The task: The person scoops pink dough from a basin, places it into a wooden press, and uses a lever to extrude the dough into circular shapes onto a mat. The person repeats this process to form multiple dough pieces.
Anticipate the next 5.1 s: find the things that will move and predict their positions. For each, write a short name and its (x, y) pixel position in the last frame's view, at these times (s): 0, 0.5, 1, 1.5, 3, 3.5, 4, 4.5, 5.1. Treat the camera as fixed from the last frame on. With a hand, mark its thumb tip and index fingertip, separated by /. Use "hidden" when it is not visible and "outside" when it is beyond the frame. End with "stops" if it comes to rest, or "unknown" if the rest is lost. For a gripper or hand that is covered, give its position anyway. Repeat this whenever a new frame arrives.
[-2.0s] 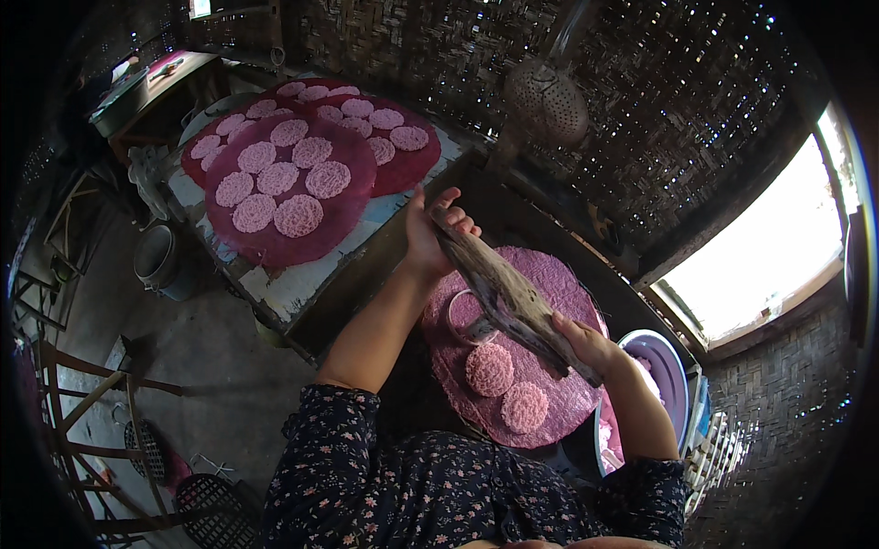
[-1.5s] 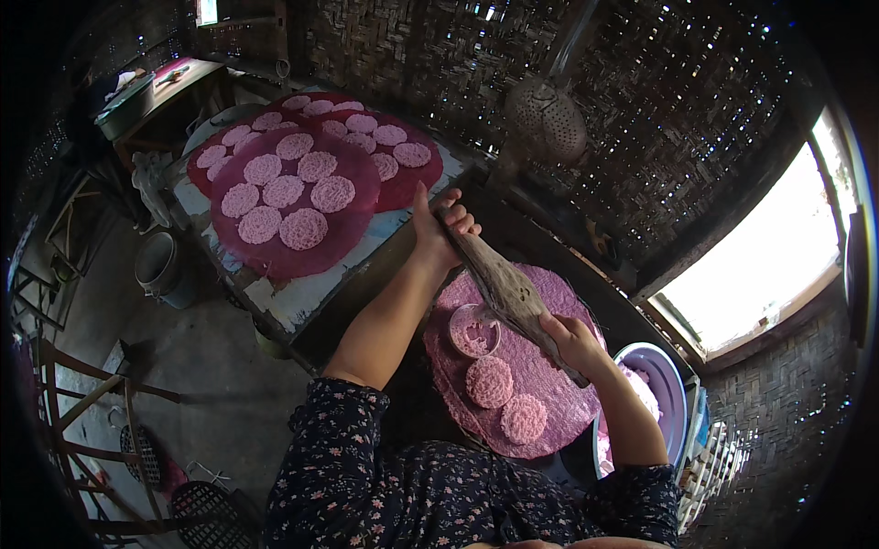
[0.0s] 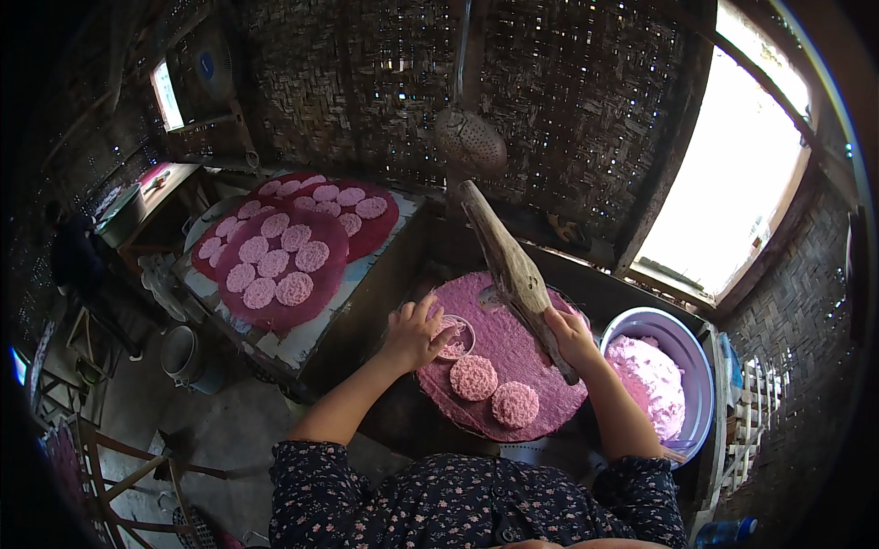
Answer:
wooden press handle with plunger: (516, 273) (586, 327) (681, 446) (683, 375) (592, 408) (597, 405) stops
wooden press handle with metal barrel: (501, 285) (560, 328) (609, 411) (593, 342) (526, 354) (576, 350) (646, 385) (610, 348) (630, 367)
wooden dough spatula: (668, 453) (668, 453) (668, 453) (668, 453) (619, 413) (683, 409) (749, 376) (751, 368) (722, 378)
scoop of pink dough: hidden hidden hidden hidden hidden (643, 392) (684, 385) (626, 338) (649, 364)
left hand: (451, 334)/(437, 308) (557, 345)/(553, 326) (595, 407)/(603, 390) (621, 352)/(617, 329) (548, 406)/(534, 364) (594, 372)/(596, 342) (639, 388)/(642, 371) (616, 356)/(621, 344) (618, 377)/(619, 361)
right hand: (547, 309)/(534, 329) (579, 325)/(596, 291) (696, 420)/(724, 376) (666, 421)/(678, 402) (610, 424)/(611, 423) (690, 428)/(686, 422) (727, 383)/(735, 367) (736, 377)/(749, 369) (703, 380)/(713, 372)

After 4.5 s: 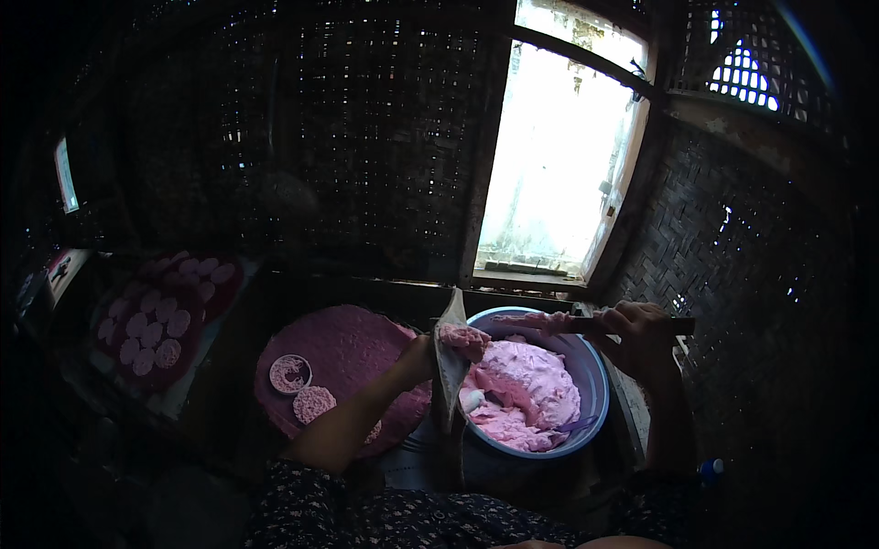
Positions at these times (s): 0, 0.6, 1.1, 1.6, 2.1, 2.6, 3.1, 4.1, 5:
wooden press handle with metal barrel: (450, 354) (477, 366) (443, 349) (463, 353) (440, 330) (445, 330) (461, 331) (454, 341) (401, 319)
wooden dough spatula: (584, 325) (550, 347) (548, 337) (515, 341) (572, 329) (529, 375) (519, 388) (533, 378) (561, 370)
scoop of pink dough: (464, 340) (485, 357) (444, 334) (467, 345) (440, 317) (447, 320) (467, 326) (458, 334) (405, 309)
left hand: (458, 359)/(462, 347) (466, 379)/(465, 364) (449, 352)/(458, 337) (460, 368)/(455, 356) (448, 341)/(455, 332) (455, 340)/(461, 330) (469, 349)/(467, 337) (448, 331)/(469, 337) (430, 335)/(434, 328)
right hand: (581, 341)/(596, 328) (542, 355)/(555, 345) (560, 345)/(573, 331) (519, 345)/(523, 337) (565, 335)/(570, 327) (540, 387)/(547, 386) (529, 392)/(539, 388) (539, 391)/(548, 386) (554, 388)/(561, 383)

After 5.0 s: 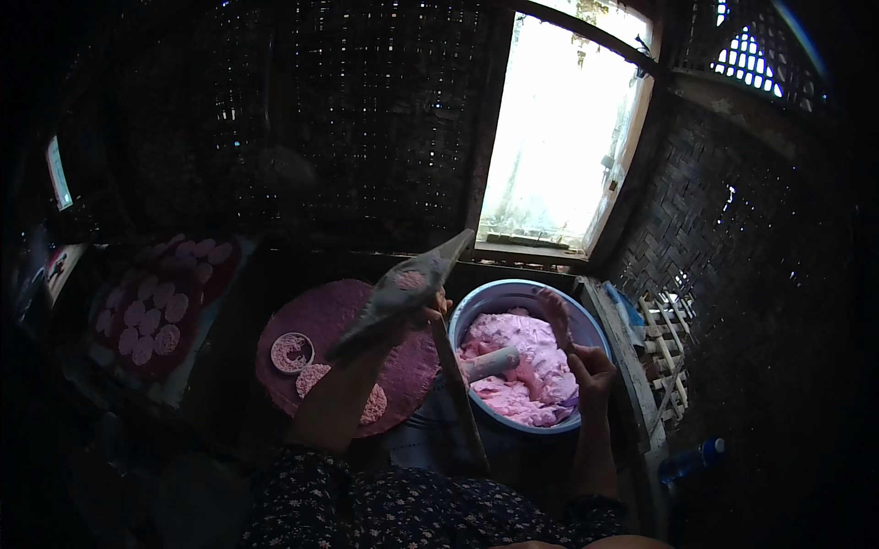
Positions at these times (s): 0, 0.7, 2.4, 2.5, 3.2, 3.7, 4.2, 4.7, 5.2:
wooden press handle with plunger: (460, 375) (409, 387) (297, 341) (285, 355) (275, 291) (269, 291) (347, 274) (306, 274) (302, 287)
wooden press handle with metal barrel: (405, 291) (360, 282) (198, 336) (178, 336) (225, 343) (275, 322) (268, 319) (291, 314) (294, 321)
wooden dough spatula: (567, 343) (498, 395) (527, 385) (518, 382) hidden hidden (562, 410) stops
scoop of pink dough: (409, 281) hidden (185, 341) (163, 339) (220, 346) hidden hidden hidden hidden
left hand: (436, 307)/(439, 300) (351, 300)/(370, 300) (256, 347)/(232, 327) (236, 350)/(215, 329) (242, 352)/(230, 312) (289, 346)/(279, 319) (216, 294)/(232, 218) (228, 241)/(243, 217) (226, 265)/(235, 250)
right hand: (561, 362)/(567, 356) (500, 405)/(510, 393) (520, 395)/(529, 389) (507, 386)/(514, 381) (269, 331)/(283, 250) (290, 369)/(258, 296) (369, 343)/(333, 329) (353, 286)/(349, 323) (346, 298)/(345, 320)

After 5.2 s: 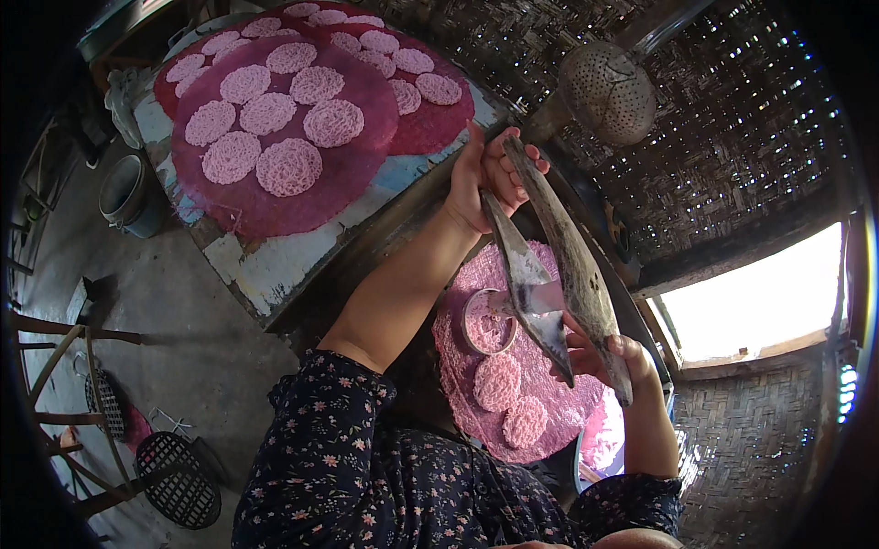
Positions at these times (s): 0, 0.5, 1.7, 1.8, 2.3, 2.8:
wooden press handle with plunger: (577, 274) (574, 298) (246, 290) (216, 308) (192, 334) (149, 351)
wooden press handle with metal barrel: (532, 296) (526, 320) (307, 301) (288, 317) (266, 336) (238, 355)
round ring mold: (489, 321) (489, 321) (479, 316) (477, 315) (478, 313) (564, 367)
left hand: (466, 125)/(510, 131) (458, 143)/(505, 151) (339, 278)/(346, 258) (312, 300)/(307, 279) (280, 320)/(290, 302) (287, 337)/(263, 314)
right hand: (618, 342)/(565, 322) (607, 369)/(564, 343) (516, 318)/(519, 320) (511, 321)/(514, 324) (510, 317)/(513, 318) (585, 372)/(587, 371)

